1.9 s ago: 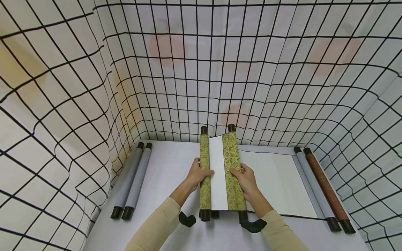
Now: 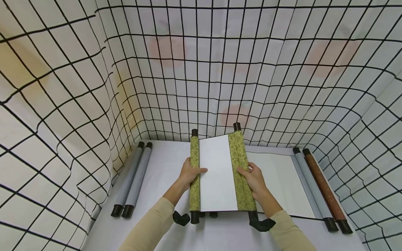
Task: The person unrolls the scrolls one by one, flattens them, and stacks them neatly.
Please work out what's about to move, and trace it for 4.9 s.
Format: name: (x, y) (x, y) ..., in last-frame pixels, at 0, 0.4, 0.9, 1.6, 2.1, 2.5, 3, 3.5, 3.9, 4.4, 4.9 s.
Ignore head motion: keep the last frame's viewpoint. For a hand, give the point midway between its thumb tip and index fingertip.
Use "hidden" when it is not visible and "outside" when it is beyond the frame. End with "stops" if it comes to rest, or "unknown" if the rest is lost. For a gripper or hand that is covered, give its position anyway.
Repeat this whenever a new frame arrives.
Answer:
green patterned scroll: (220, 173) (220, 171) (223, 172) (224, 173) (225, 174) (224, 174) (226, 175) (226, 176) (226, 176) (228, 177) (230, 178)
left hand: (202, 162) (198, 163) (200, 161) (196, 161) (196, 161) (190, 160) stops
right hand: (243, 164) (247, 163) (249, 164) (254, 164) (257, 165) (259, 165) (261, 166) (264, 167) (267, 168) (271, 169) (276, 168)

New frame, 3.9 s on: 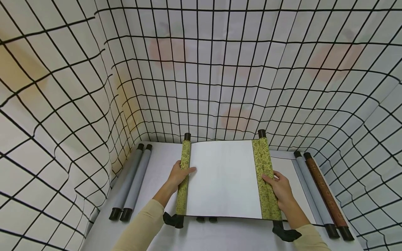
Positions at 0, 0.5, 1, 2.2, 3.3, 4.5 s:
green patterned scroll: (226, 179) (228, 181) (230, 181) (234, 183) (237, 182) (244, 184)
right hand: (267, 172) (272, 173) (277, 172) (282, 174) (292, 173) (304, 175)

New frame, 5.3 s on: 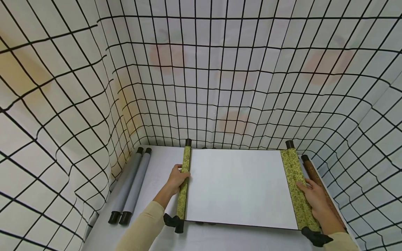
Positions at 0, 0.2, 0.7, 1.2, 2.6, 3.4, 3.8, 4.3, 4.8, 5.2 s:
left hand: (189, 169) (190, 167) (187, 168) (187, 166) (195, 170) (188, 165) (176, 162) (155, 164) (135, 169) (127, 172)
right hand: (305, 178) (303, 178) (303, 178) (305, 178) (303, 184) (301, 179) (277, 167) (237, 162) (195, 168) (163, 184)

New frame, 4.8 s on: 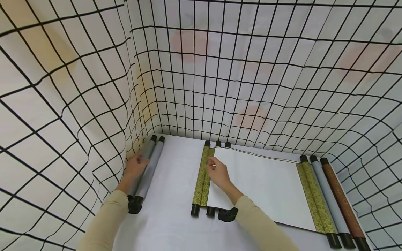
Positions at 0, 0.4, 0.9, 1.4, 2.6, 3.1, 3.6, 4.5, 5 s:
gray-blue scroll: (145, 172) (145, 172) (146, 171) (147, 170) (161, 164) (171, 162) (184, 163) (217, 163) (227, 162)
left hand: (150, 157) (142, 159) (143, 165) (145, 166) (160, 160) (171, 159) (185, 160) (216, 160) (225, 159)
right hand: (209, 161) (177, 175) (152, 187) (145, 186) (165, 181) (176, 180) (188, 182) (220, 178) (231, 169)

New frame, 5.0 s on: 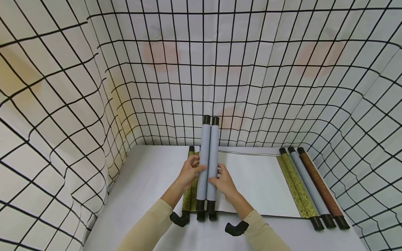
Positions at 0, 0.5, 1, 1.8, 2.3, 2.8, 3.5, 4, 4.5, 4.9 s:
gray-blue scroll: (209, 163) (210, 164) (214, 163) (215, 164) (214, 165) (216, 166) (216, 167) stops
right hand: (214, 170) (219, 164) (220, 162) (222, 163) (221, 163) (225, 162) (229, 162) (229, 161) (234, 160) (233, 159)

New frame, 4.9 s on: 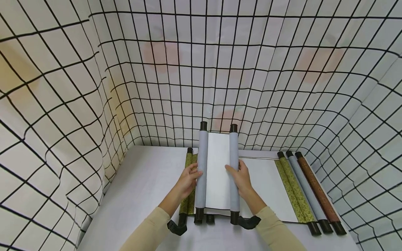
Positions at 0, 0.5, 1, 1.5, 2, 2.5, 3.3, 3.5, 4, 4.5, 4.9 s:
gray-blue scroll: (218, 171) (219, 172) (220, 172) (222, 173) (223, 173) (224, 172) (226, 172) (224, 173) (227, 174) stops
right hand: (232, 162) (235, 163) (238, 163) (242, 163) (244, 161) (245, 161) (249, 161) (251, 161) (251, 162) (257, 162) (259, 160)

